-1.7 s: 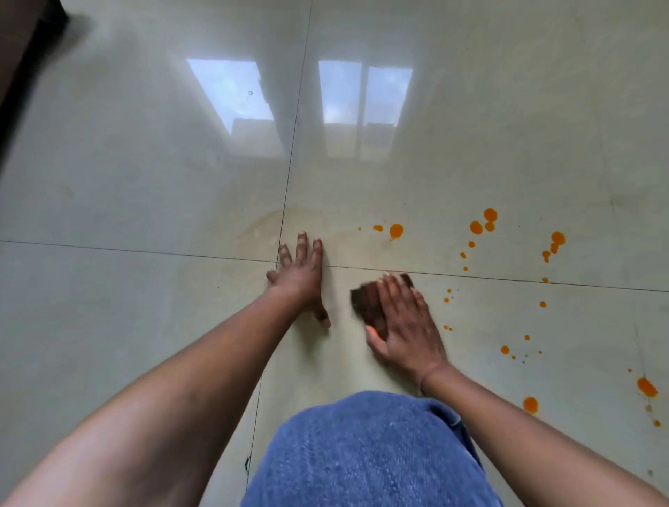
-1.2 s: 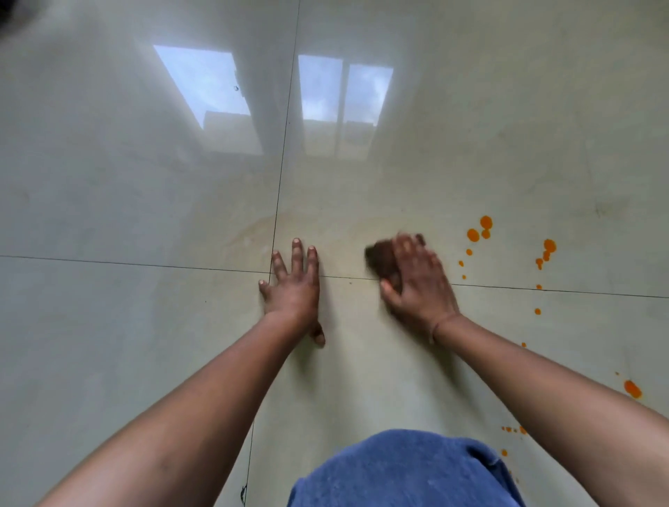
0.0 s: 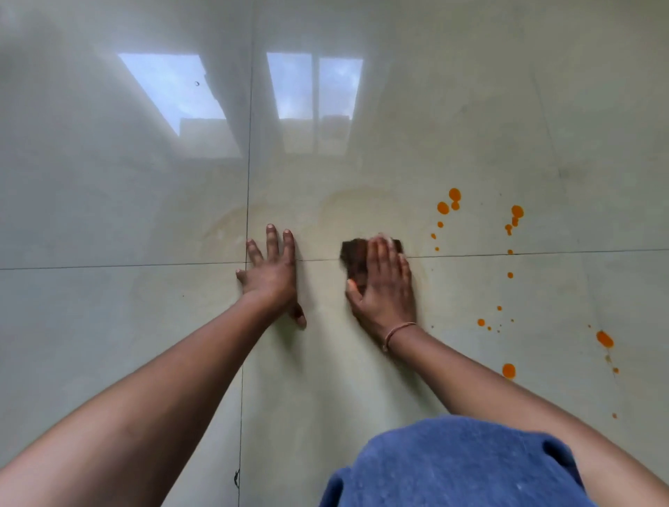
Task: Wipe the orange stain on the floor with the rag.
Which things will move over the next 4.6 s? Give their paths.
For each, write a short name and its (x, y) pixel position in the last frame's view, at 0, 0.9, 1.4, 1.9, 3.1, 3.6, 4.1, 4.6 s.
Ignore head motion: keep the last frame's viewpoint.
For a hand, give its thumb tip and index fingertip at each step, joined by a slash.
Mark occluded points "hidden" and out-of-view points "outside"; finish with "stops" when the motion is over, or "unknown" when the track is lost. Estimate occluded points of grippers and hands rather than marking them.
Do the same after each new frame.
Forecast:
brown checkered rag: (368, 263) (422, 291) (458, 218) (422, 220) (476, 305) (451, 321) (499, 381) (518, 334)
left hand: (306, 325)/(284, 230) (358, 322)/(354, 235) (377, 296)/(370, 204) (374, 286)/(369, 199) (372, 290)/(402, 215) (393, 332)/(428, 243) (419, 371)/(468, 288) (419, 373)/(468, 288)
right hand: (350, 283)/(373, 243) (411, 311)/(431, 270) (434, 226)/(467, 208) (410, 241)/(430, 205) (455, 315)/(488, 289) (434, 335)/(469, 307) (481, 397)/(514, 365) (491, 341)/(531, 326)

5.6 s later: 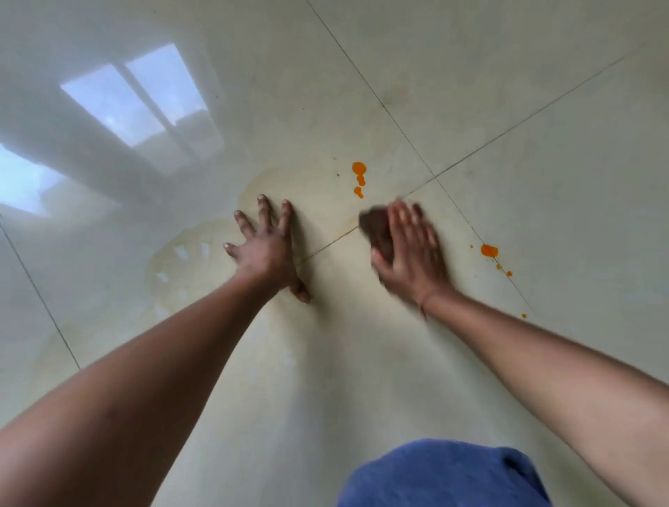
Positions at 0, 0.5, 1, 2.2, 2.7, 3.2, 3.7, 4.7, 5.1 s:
brown checkered rag: (386, 230) (327, 161) (359, 230) (484, 310) (475, 346) (544, 373) (576, 343) (497, 238) (469, 201)
left hand: (308, 303)/(286, 201) (306, 294)/(285, 199) (308, 296)/(286, 199) (390, 372)/(404, 288) (412, 347)/(449, 263) (448, 378)/(492, 292) (454, 360)/(476, 264) (392, 303)/(408, 210) (363, 288)/(379, 194)
right hand: (374, 249)/(393, 208) (317, 182)/(340, 146) (356, 256)/(363, 208) (464, 327)/(491, 293) (459, 371)/(487, 329) (523, 387)/(560, 361) (544, 344)/(580, 336) (475, 252)/(504, 228) (447, 214)/(477, 192)

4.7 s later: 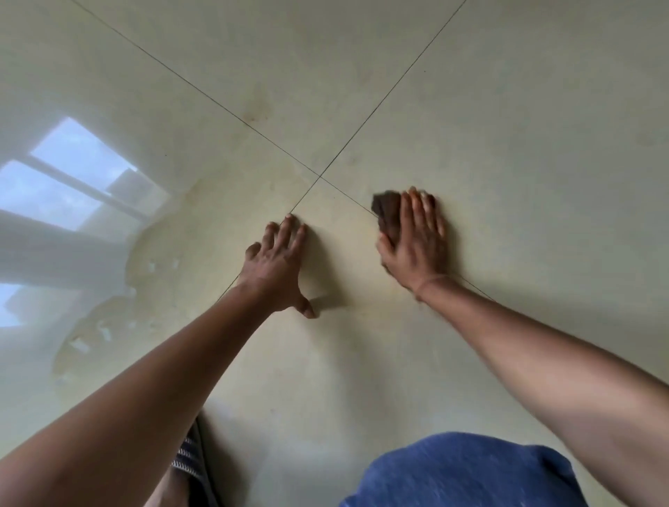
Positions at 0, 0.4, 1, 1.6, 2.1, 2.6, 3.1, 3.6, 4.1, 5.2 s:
brown checkered rag: (398, 214) (360, 188) (338, 275) (269, 315) (217, 386) (159, 390) (82, 400) outside outside (15, 423)
left hand: (313, 318)/(300, 220) (280, 313)/(266, 213) (279, 308)/(265, 214) (241, 362)/(197, 301) (177, 455)/(109, 395) (133, 490)/(49, 443) outside outside outside (99, 498)/outside
right hand: (382, 236)/(404, 202) (341, 209)/(367, 176) (343, 306)/(336, 254) (267, 343)/(270, 289) (228, 424)/(210, 366) (171, 417)/(147, 364) (88, 434)/(71, 373) outside outside/(30, 490) (26, 458)/(8, 396)

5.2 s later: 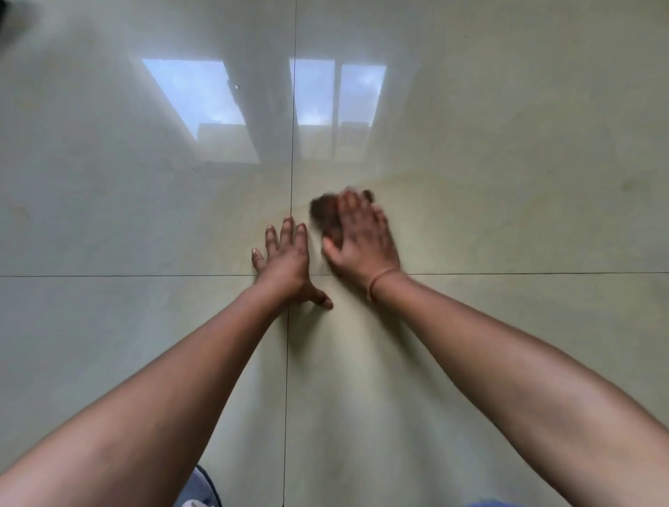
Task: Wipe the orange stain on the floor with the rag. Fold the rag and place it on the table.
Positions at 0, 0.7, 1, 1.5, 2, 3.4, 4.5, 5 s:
brown checkered rag: (338, 214) (454, 281) (501, 323) (466, 427) hidden hidden hidden hidden
left hand: (331, 304)/(296, 222) (416, 316)/(415, 230) (405, 333)/(418, 238) (417, 396)/(421, 325) unknown
right hand: (326, 238)/(345, 196) (436, 300)/(465, 265) (478, 336)/(514, 306) (467, 421)/(453, 406) unknown

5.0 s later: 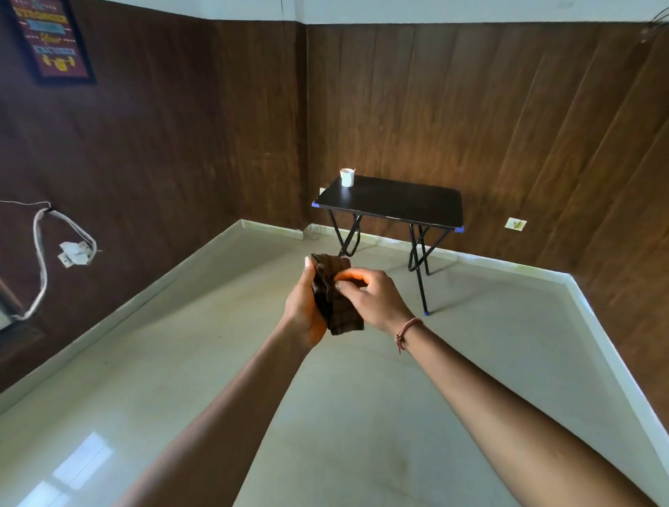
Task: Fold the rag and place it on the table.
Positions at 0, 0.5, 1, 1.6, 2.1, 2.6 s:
brown checkered rag: (337, 294) (414, 244) (413, 212) (432, 206) (437, 215) (439, 217)
left hand: (309, 259)/(341, 270) (401, 223)/(405, 231) (404, 205)/(404, 204) (425, 202)/(424, 203) (431, 216)/(431, 217) (431, 216)/(432, 215)
right hand: (336, 283)/(332, 280) (427, 234)/(422, 239) (424, 207)/(422, 208) (438, 204)/(436, 203) (444, 217)/(445, 217) (444, 222)/(441, 217)

